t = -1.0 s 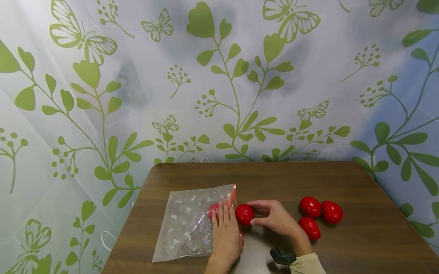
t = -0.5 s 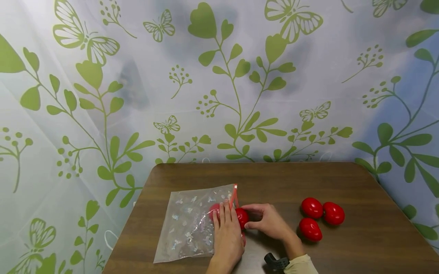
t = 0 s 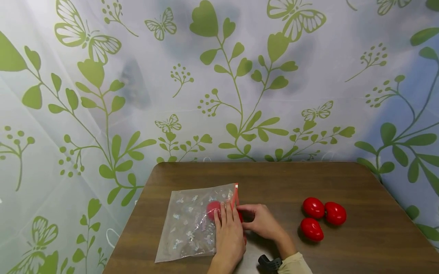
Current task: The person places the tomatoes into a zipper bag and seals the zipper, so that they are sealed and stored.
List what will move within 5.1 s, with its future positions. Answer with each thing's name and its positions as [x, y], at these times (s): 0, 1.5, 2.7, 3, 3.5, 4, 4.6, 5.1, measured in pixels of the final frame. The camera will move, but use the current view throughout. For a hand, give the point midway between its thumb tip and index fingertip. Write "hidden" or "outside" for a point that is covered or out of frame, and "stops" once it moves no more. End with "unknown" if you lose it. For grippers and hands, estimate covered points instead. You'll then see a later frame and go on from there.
red tomato: [312, 229] [312, 229] [312, 229] [312, 229] [312, 229] [312, 229] [312, 229] [342, 238]
right hand: [240, 218] [240, 216] [273, 217] [284, 216] [302, 215] [335, 221] [358, 232] [356, 235]

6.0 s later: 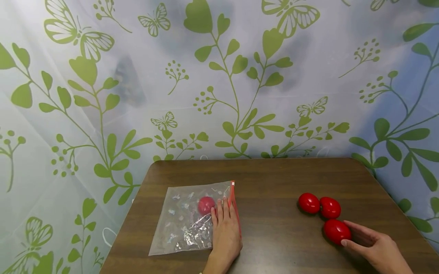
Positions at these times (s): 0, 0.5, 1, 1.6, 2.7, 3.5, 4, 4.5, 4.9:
red tomato: [337, 231] [337, 234] [325, 228] [305, 221] [273, 212] [252, 212] [242, 215] [240, 214] [237, 212]
right hand: [347, 231] [347, 232] [335, 230] [315, 221] [282, 211] [259, 210] [247, 214] [243, 213] [239, 213]

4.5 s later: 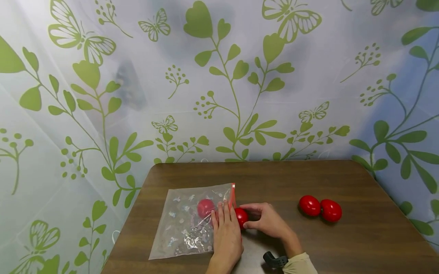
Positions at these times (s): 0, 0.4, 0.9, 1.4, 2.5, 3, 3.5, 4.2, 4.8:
clear zipper bag with red seal: [193, 221] [193, 221] [193, 220] [193, 220] [192, 221] [192, 221] [193, 221] [192, 224] [194, 232]
left hand: [238, 222] [238, 219] [237, 221] [237, 221] [236, 222] [237, 223] [236, 224] [237, 227] [240, 232]
right hand: [244, 217] [240, 217] [235, 216] [235, 216] [249, 215] [271, 211] [298, 210] [344, 217] [360, 223]

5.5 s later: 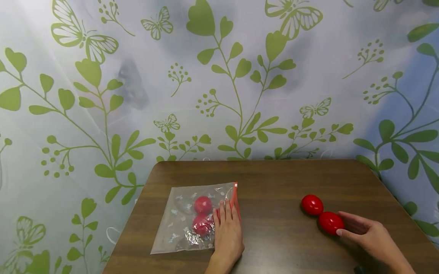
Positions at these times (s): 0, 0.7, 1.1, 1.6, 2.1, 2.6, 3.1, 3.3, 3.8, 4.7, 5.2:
red tomato: [331, 223] [328, 222] [327, 221] [316, 216] [298, 212] [282, 210] [268, 208] [261, 207] [248, 207] [235, 207] [233, 206]
right hand: [343, 223] [340, 223] [339, 221] [326, 218] [307, 212] [291, 209] [277, 207] [269, 207] [256, 207] [240, 207] [237, 207]

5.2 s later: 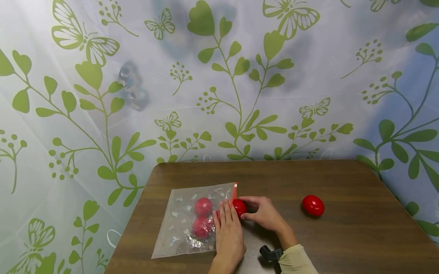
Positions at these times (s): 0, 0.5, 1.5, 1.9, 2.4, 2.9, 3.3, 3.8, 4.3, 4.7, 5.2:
red tomato: [238, 209] [235, 209] [221, 210] stops
right hand: [242, 209] [239, 210] [235, 210] [229, 212] [237, 209] [253, 206] [263, 206] [280, 208] [298, 216] [318, 218] [334, 219]

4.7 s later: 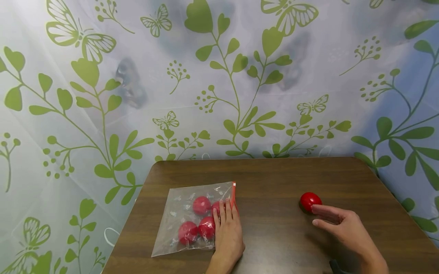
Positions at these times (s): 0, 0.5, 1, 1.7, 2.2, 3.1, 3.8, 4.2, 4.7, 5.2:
red tomato: [310, 202] [310, 202] [310, 202] [310, 202] [310, 202] [309, 201] [296, 199] [272, 202] [255, 206] [243, 211]
right hand: [316, 215] [333, 216] [332, 211] [327, 205] [324, 203] [318, 203] [304, 201] [281, 203] [263, 207] [248, 210]

